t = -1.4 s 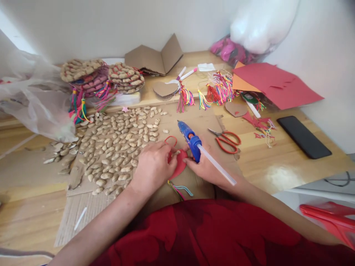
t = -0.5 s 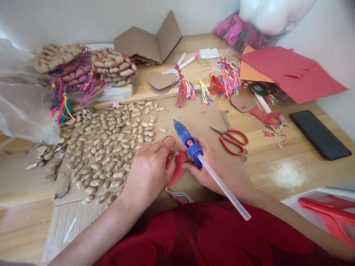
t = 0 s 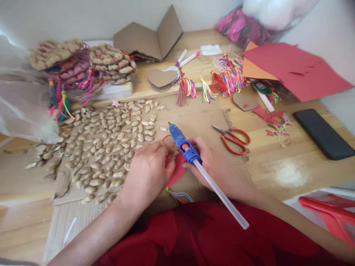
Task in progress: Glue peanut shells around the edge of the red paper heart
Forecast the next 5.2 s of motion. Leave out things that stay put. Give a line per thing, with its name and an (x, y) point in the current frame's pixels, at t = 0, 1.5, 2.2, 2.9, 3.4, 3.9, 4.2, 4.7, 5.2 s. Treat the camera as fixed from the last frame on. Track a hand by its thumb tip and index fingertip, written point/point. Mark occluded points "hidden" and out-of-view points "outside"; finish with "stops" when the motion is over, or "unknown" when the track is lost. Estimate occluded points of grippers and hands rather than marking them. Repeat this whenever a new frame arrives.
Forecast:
blue hot glue gun: (185, 146) (191, 142) (179, 152) (180, 149) (179, 151) (180, 148) (189, 142) (211, 132) (209, 131)
red paper heart with tassel: (176, 168) (175, 168) (173, 171) (173, 171) (173, 171) (173, 168) stops
left hand: (172, 156)/(174, 155) (169, 155)/(171, 157) (167, 156)/(171, 160) (166, 156)/(168, 161) (169, 156)/(169, 160) (168, 159)/(169, 161) (156, 154)/(162, 152) (161, 155)/(162, 155) (162, 157)/(162, 157)
right hand: (187, 163)/(184, 149) (186, 161)/(187, 148) (184, 167)/(179, 155) (184, 165)/(182, 153) (185, 165)/(182, 154) (185, 163)/(181, 151) (188, 160)/(186, 146) (196, 148)/(196, 145) (195, 148)/(200, 138)

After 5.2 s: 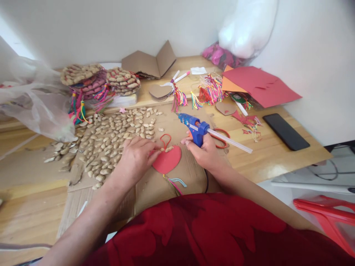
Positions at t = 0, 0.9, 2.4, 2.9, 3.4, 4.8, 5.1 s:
blue hot glue gun: (195, 128) (198, 127) (201, 124) (195, 125) (194, 125) (199, 122) (200, 124)
peanut shell: (161, 150) (172, 162) (163, 163) stops
left hand: (160, 150)/(160, 150) (173, 161)/(170, 163) (86, 162)/(92, 160) (86, 181)/(94, 182) (92, 185)/(100, 184) (93, 188)/(94, 192) (92, 188)/(100, 183)
right hand: (186, 140)/(189, 133) (186, 139)/(190, 133) (189, 134)/(194, 129) (184, 137)/(190, 132) (183, 138)/(189, 134) (189, 134)/(192, 130) (188, 136)/(193, 130)

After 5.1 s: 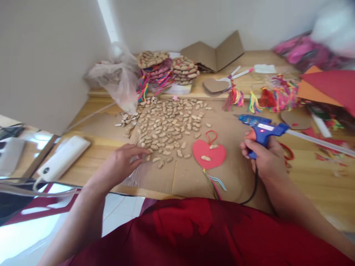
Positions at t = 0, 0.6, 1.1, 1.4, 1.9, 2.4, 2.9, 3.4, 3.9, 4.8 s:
blue hot glue gun: (262, 131) (257, 131) (256, 130) (256, 129) (256, 127) (255, 127) (255, 127) (251, 128) (235, 137) (245, 137)
peanut shell: (148, 157) (145, 162) (146, 164) (199, 150) (208, 148) (215, 147) (221, 146) (221, 145) (232, 146) (232, 146)
left hand: (143, 158)/(147, 156) (143, 160)/(148, 159) (142, 164)/(144, 164) (185, 151)/(183, 151) (218, 146)/(218, 147) (218, 143)/(215, 145) (219, 148)/(219, 151) (216, 141)/(213, 143) (207, 155)/(208, 157) (215, 164)/(220, 160)
right hand: (241, 140)/(247, 135) (238, 141)/(245, 135) (241, 139)/(244, 135) (242, 138)/(245, 135) (241, 138)/(244, 134) (241, 139)/(243, 134) (241, 138)/(242, 134) (237, 140)/(239, 135) (221, 149)/(228, 142) (227, 147)/(239, 143)

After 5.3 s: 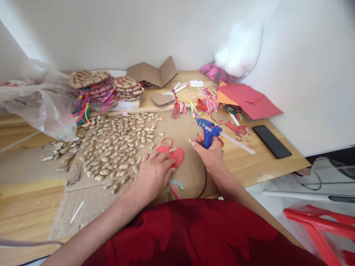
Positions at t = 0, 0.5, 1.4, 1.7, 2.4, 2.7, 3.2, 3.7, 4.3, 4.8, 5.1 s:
blue hot glue gun: (209, 131) (208, 138) (198, 145) (195, 149) (204, 166) (199, 169) (199, 168) (198, 167) stops
peanut shell: (173, 150) (181, 152) (179, 164) (172, 164) (153, 163) (151, 167) stops
left hand: (172, 166)/(177, 165) (186, 155)/(180, 156) (170, 169)/(177, 165) (169, 175)/(179, 169) (154, 166)/(157, 165) (151, 169)/(155, 169) (152, 169)/(156, 167) (153, 168)/(156, 167) (153, 168)/(155, 169) stops
right hand: (190, 140)/(199, 136) (185, 153)/(194, 144) (178, 163)/(188, 159) (176, 170)/(185, 167) (201, 179)/(194, 186) (195, 183)/(196, 193) (194, 181)/(193, 188) (193, 181)/(195, 189) (192, 180)/(194, 189) (192, 178)/(193, 186) (191, 179)/(196, 190)

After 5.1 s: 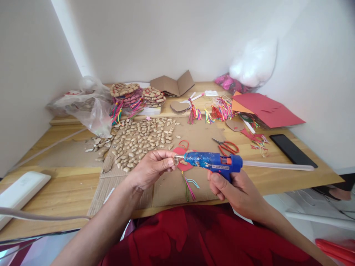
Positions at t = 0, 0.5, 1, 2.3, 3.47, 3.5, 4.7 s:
peanut shell: (176, 160) (176, 160) (176, 160) (174, 159) (169, 153) stops
left hand: (177, 159)/(176, 163) (177, 160)/(177, 163) (177, 159)/(176, 163) (175, 160)/(173, 166) (169, 157)/(170, 157) stops
right hand: (210, 173)/(214, 186) (209, 174)/(213, 187) (209, 173)/(216, 188) (209, 169)/(212, 185) (207, 177)/(206, 185) stops

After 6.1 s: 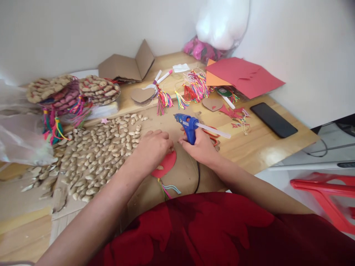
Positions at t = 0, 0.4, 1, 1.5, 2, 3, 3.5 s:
blue hot glue gun: (188, 126) (187, 126) (181, 130) (178, 133) (177, 135) stops
left hand: (169, 149)/(169, 150) (169, 151)/(170, 150) (162, 151)/(164, 150) (165, 151)/(166, 152) (165, 151)/(166, 152) (166, 155)/(170, 155) (163, 159)/(171, 153)
right hand: (181, 139)/(182, 130) (181, 140)/(182, 133) (173, 146)/(176, 140) (171, 149)/(174, 145) (172, 149)/(174, 145) (174, 148)/(174, 143) (174, 149)/(173, 141)

